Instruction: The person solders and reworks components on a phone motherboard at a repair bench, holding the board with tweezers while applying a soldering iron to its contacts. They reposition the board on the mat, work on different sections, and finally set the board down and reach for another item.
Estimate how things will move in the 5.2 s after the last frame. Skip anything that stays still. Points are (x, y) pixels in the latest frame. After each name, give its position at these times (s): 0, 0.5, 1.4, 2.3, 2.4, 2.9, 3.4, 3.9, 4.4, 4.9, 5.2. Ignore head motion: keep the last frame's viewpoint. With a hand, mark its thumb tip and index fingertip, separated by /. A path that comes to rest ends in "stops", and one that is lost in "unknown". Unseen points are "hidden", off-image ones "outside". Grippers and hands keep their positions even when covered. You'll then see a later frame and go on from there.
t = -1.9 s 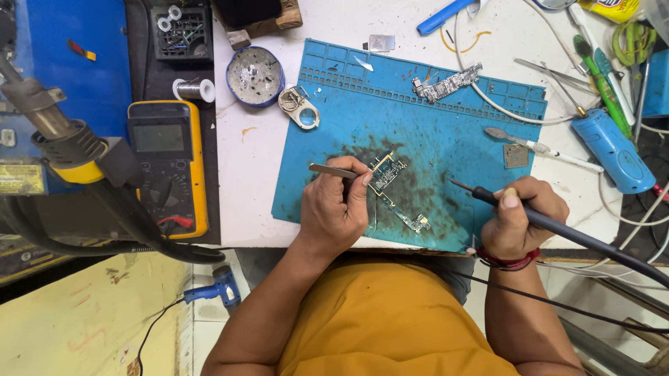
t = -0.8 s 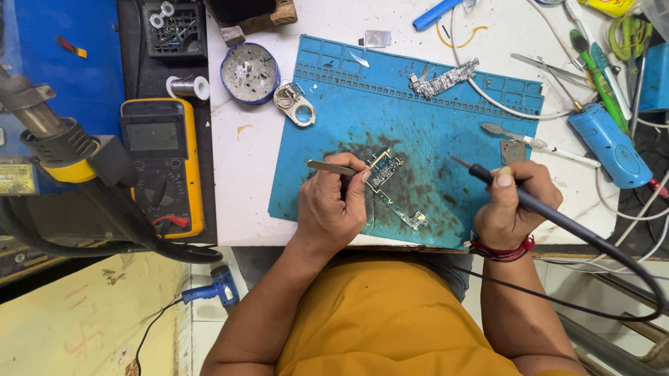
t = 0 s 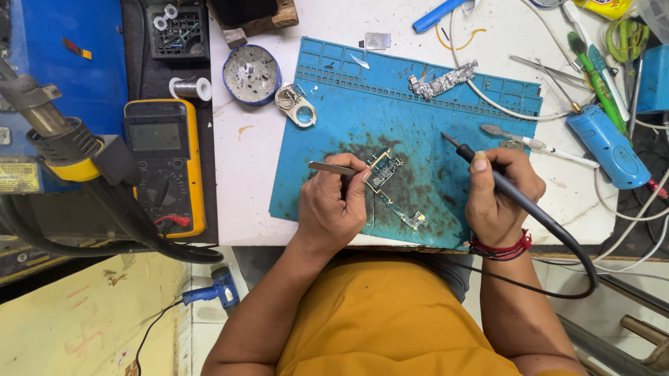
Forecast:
dark grey soldering iron: (500, 182) (474, 193) (444, 227) (449, 218) (449, 218) (450, 219) (420, 198) (451, 215) (441, 221) stops
right hand: (481, 155)/(483, 158) (448, 182)/(461, 171) (419, 205)/(425, 207) (423, 202)/(427, 201) (423, 202)/(427, 202) (426, 200)/(430, 201) (401, 182)/(407, 159) (419, 195)/(426, 185) (412, 202)/(417, 197) stops

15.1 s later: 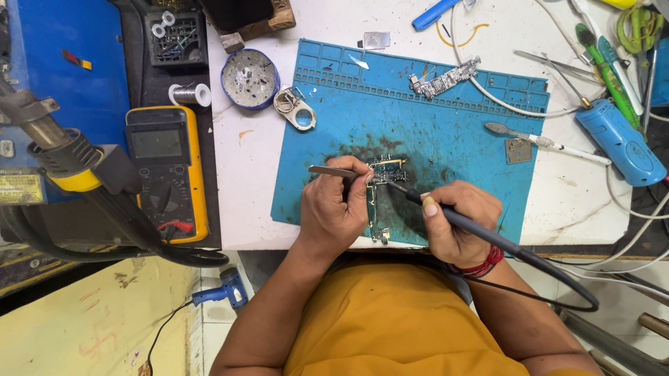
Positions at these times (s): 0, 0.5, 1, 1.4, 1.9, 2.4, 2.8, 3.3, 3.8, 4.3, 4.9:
dark grey soldering iron: (456, 217) (455, 217) (451, 219) (453, 218) (459, 216) (457, 216) (457, 215) (458, 216) (455, 217) (414, 198) (441, 192)
right hand: (429, 197)/(434, 202) (429, 197)/(433, 201) (426, 199)/(430, 201) (428, 196)/(432, 200) (432, 195)/(437, 199) (430, 192)/(436, 199) (431, 193)/(434, 199) (432, 193)/(437, 199) (429, 192)/(434, 197) (400, 179)/(397, 159) (419, 169)/(434, 153)

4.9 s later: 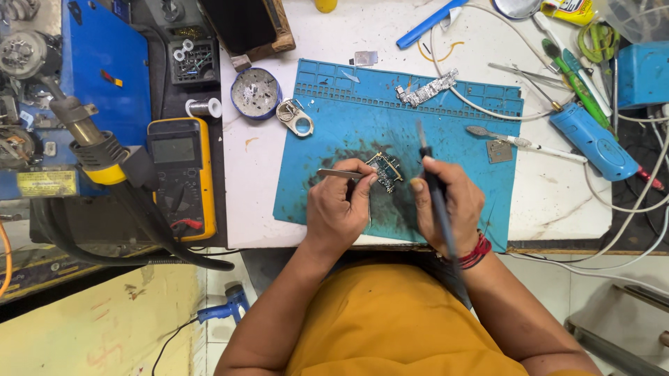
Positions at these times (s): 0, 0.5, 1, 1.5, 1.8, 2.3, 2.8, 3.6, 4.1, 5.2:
dark grey soldering iron: (436, 198) (446, 219) stops
metal tweezers: (343, 173) (346, 180) stops
right hand: (415, 177)/(428, 162) (419, 196)/(422, 200) (420, 197)/(423, 201) (421, 200)/(426, 205) (420, 198)/(425, 205) (420, 198)/(423, 203) (421, 197)/(427, 206) (421, 196)/(427, 206) stops

